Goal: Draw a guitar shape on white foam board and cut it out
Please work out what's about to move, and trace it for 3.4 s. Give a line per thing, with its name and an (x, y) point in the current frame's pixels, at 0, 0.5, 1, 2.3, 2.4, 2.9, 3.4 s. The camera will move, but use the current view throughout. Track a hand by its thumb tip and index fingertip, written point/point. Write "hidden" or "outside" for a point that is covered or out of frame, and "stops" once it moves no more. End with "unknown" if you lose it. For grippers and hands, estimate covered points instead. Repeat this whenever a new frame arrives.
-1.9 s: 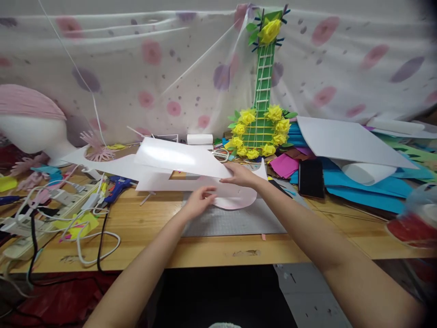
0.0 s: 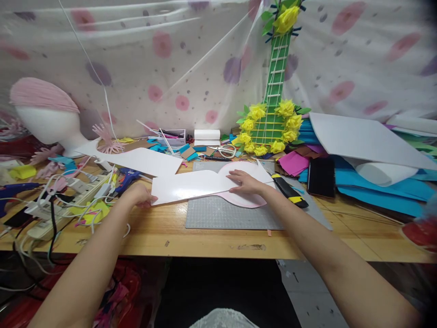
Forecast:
guitar-shaped white foam board: (229, 195) (229, 195) (228, 195) (260, 138) (253, 154) (241, 168) (237, 171)
long white foam board offcut: (195, 185) (195, 185) (194, 185) (199, 179) (200, 188) (202, 206) (202, 206)
left hand: (159, 202)/(151, 198) (160, 200)/(149, 197) (160, 200)/(150, 200) (183, 168)/(177, 166) (186, 170)/(181, 171) (193, 190)/(192, 188) (189, 201)/(190, 191)

